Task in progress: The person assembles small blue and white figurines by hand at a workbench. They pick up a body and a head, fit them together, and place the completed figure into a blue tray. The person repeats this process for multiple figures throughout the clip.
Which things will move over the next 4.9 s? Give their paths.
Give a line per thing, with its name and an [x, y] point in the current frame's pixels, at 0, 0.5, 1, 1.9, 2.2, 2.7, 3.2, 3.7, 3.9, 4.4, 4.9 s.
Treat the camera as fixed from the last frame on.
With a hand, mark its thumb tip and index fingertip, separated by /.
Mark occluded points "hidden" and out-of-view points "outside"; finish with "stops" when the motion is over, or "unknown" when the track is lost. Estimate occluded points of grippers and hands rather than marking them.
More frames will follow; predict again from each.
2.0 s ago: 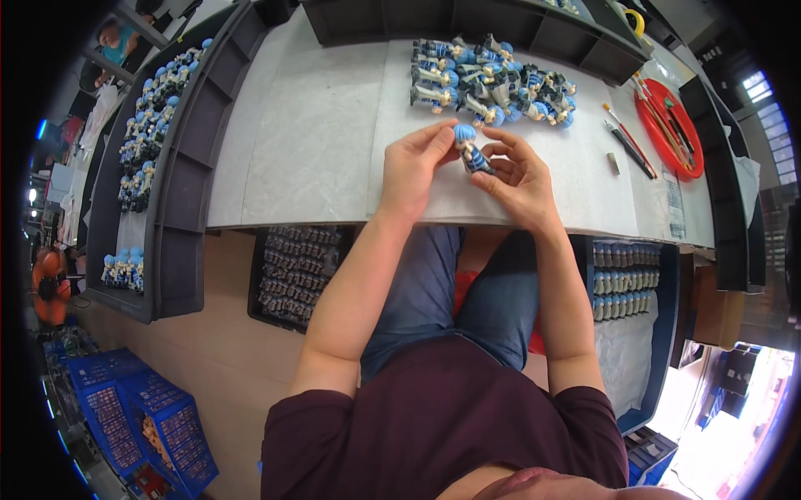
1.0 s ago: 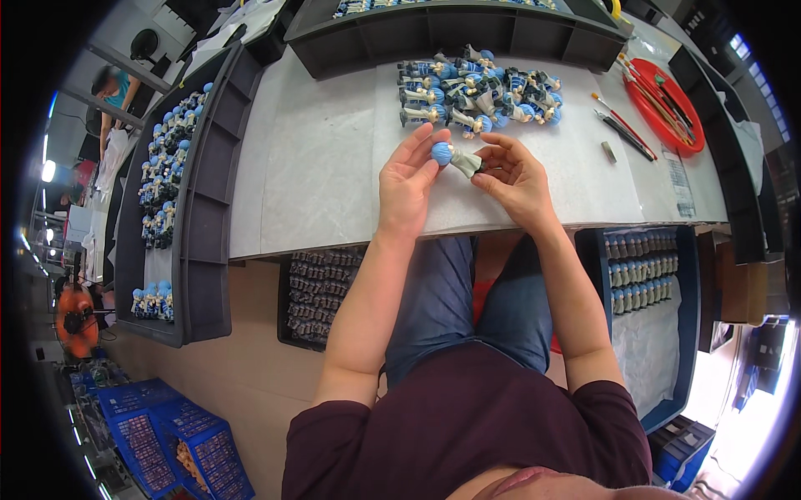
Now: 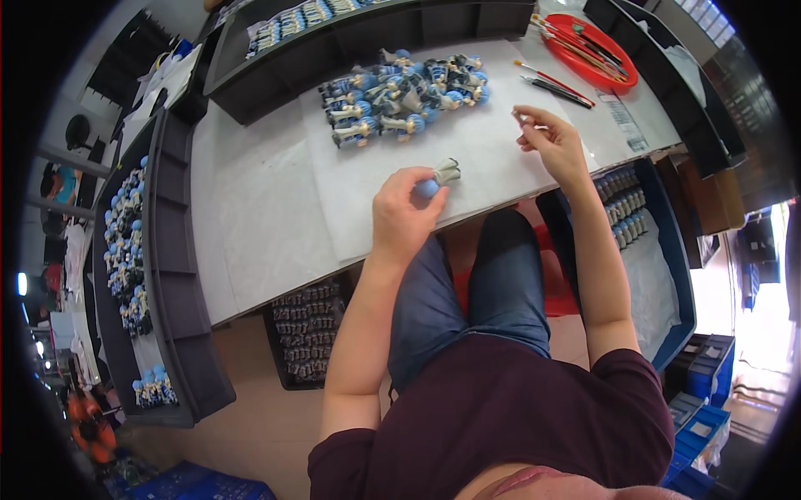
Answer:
blue-haired figurine: [438, 179] [445, 180] [443, 182] [443, 183] [438, 186] [433, 185] [439, 186] [445, 182] [442, 183] [438, 186] [414, 184]
small red and grey sanding pad: [518, 117] [467, 148] [460, 153] [466, 162] hidden hidden hidden [491, 140] [458, 167] hidden hidden
right hand: [525, 127]/[513, 110] [471, 147]/[469, 142] [466, 145]/[465, 128] [469, 163]/[473, 154] [464, 157]/[475, 145] [695, 176]/[706, 170] unknown

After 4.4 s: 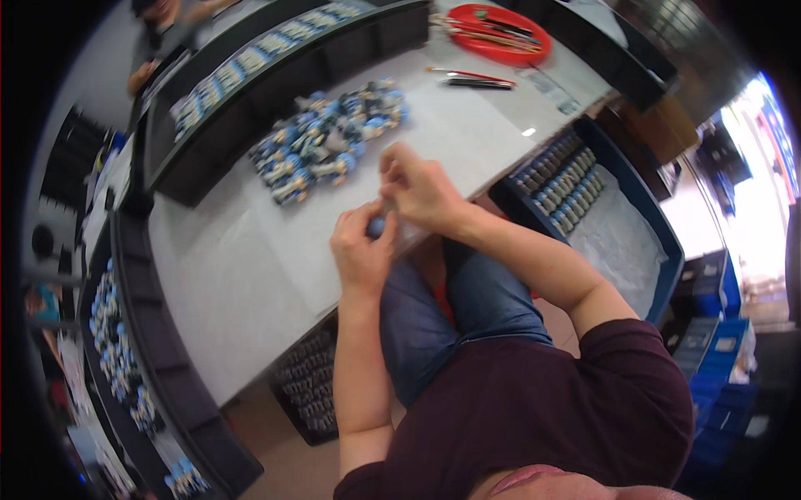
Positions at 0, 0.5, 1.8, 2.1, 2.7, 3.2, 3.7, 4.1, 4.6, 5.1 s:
blue-haired figurine: [382, 219] [359, 224] [390, 213] [386, 211] [386, 214] [385, 215] [387, 214] [384, 214] [389, 214] [394, 205]
small red and grey sanding pad: hidden hidden [398, 193] [394, 193] [427, 137] [396, 199] [397, 196] [393, 184] [458, 100] [458, 100]
left hand: [389, 215]/[375, 204] [379, 217]/[361, 209] [396, 214]/[382, 202] [395, 213]/[381, 201] [393, 215]/[379, 203] [394, 215]/[379, 202] [394, 215]/[380, 201] [393, 216]/[380, 202] [400, 222]/[363, 186] [392, 225]/[376, 195]
right hand: [387, 187]/[386, 170] [367, 202]/[373, 176] [397, 182]/[407, 171] [396, 183]/[406, 173] [428, 131]/[443, 123] [398, 188]/[406, 177] [397, 185]/[409, 176] [398, 165]/[408, 156] [417, 169]/[411, 146] [412, 208]/[398, 188]

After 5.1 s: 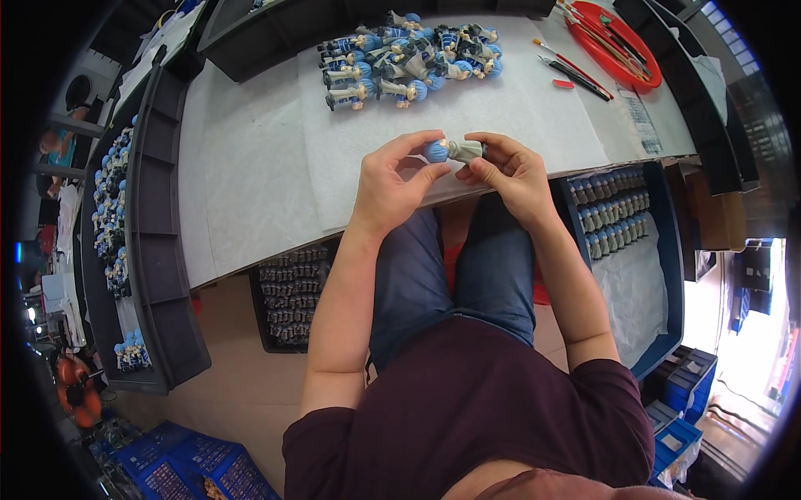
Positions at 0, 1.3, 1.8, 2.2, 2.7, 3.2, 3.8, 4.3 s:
blue-haired figurine: [454, 151] [450, 161] [451, 162] [451, 160] [450, 157] [440, 143] [429, 149] [661, 196]
small red and grey sanding pad: [563, 85] [476, 142] [485, 144] [465, 147] [525, 91] stops
left hand: [443, 170]/[441, 134] [453, 168]/[449, 150] [452, 169]/[449, 152] [452, 167]/[451, 151] [450, 168]/[449, 141] [434, 154]/[417, 115] [417, 149]/[407, 115] [406, 148]/[390, 120]
right hand: [472, 162]/[466, 138] [482, 137]/[478, 120] [486, 138]/[491, 122] [479, 138]/[490, 127] [518, 84]/[536, 72] [458, 162]/[459, 126] [452, 171]/[460, 132] [658, 204]/[664, 203]

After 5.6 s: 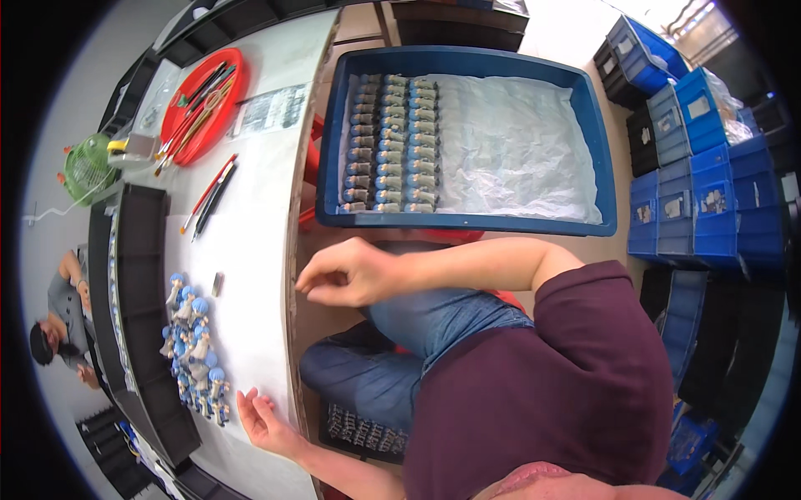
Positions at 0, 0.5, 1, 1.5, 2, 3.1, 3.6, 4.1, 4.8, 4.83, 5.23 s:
blue-haired figurine: [201, 341] [201, 341] [201, 341] [200, 318] [237, 381] [255, 403] [256, 390] [255, 391] [253, 392] [253, 391] [214, 412]
left hand: [255, 398]/[239, 389] [270, 386]/[252, 377] [249, 370]/[229, 359] [213, 328]/[209, 318] [247, 385]/[226, 378] [262, 405]/[240, 399] [264, 394]/[242, 386] unknown
right hand: [318, 293]/[306, 285] [226, 337]/[220, 327] [220, 326]/[218, 319] [221, 318]/[218, 313] [219, 318]/[218, 314] [214, 324]/[209, 314] [538, 4]/outside [571, 13]/[562, 7] [442, 36]/[433, 26] [404, 57]/[397, 45] [198, 338]/[178, 336]

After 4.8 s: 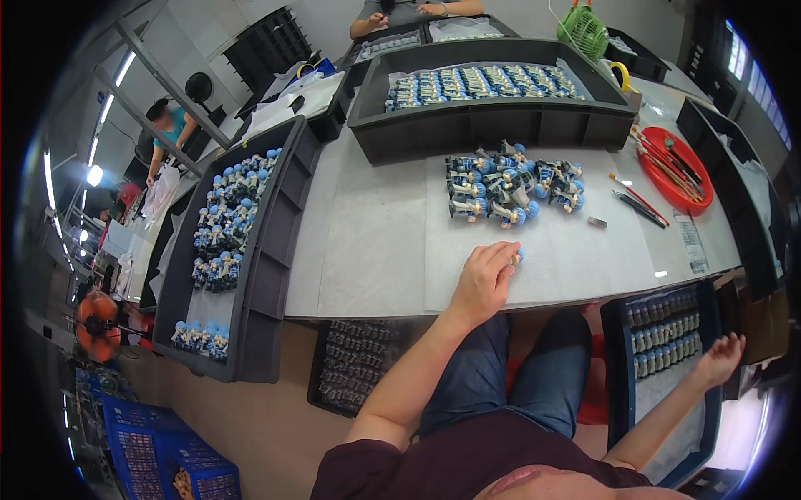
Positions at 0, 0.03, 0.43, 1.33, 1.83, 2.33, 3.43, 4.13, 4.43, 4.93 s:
blue-haired figurine: [513, 259] [516, 259] [490, 211] [509, 251] [496, 244] [494, 244] [495, 252] [496, 247] stops
left hand: [510, 269]/[518, 246] [511, 269]/[519, 245] [483, 221]/[495, 193] [507, 253]/[504, 224] [481, 237]/[483, 220] [478, 236]/[484, 222] [476, 233]/[488, 225] stops
right hand: [739, 349]/[742, 340] [728, 332]/[732, 323] [577, 211]/[574, 187] [521, 246]/[515, 230] [501, 265]/[505, 242] [502, 265]/[504, 244] [511, 261]/[504, 249] [502, 271]/[504, 236] [504, 269]/[508, 236] [513, 255]/[510, 235]

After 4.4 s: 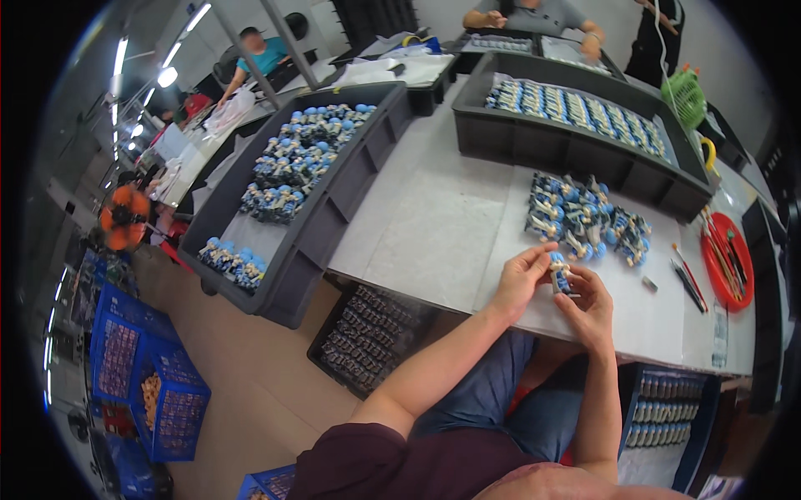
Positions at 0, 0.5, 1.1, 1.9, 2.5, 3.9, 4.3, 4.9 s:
left hand: [547, 254]/[558, 246] [550, 253]/[562, 248] [551, 255]/[562, 250] [551, 253]/[561, 249] [551, 252]/[561, 249] [549, 261]/[554, 245] [548, 269]/[554, 240] [562, 280]/[563, 260]
right hand: [558, 297]/[572, 267] [572, 287]/[574, 267] [559, 297]/[572, 267] [564, 293]/[573, 268] [558, 298]/[574, 266] [558, 299]/[577, 263] [563, 293]/[579, 263] [588, 283]/[599, 267]

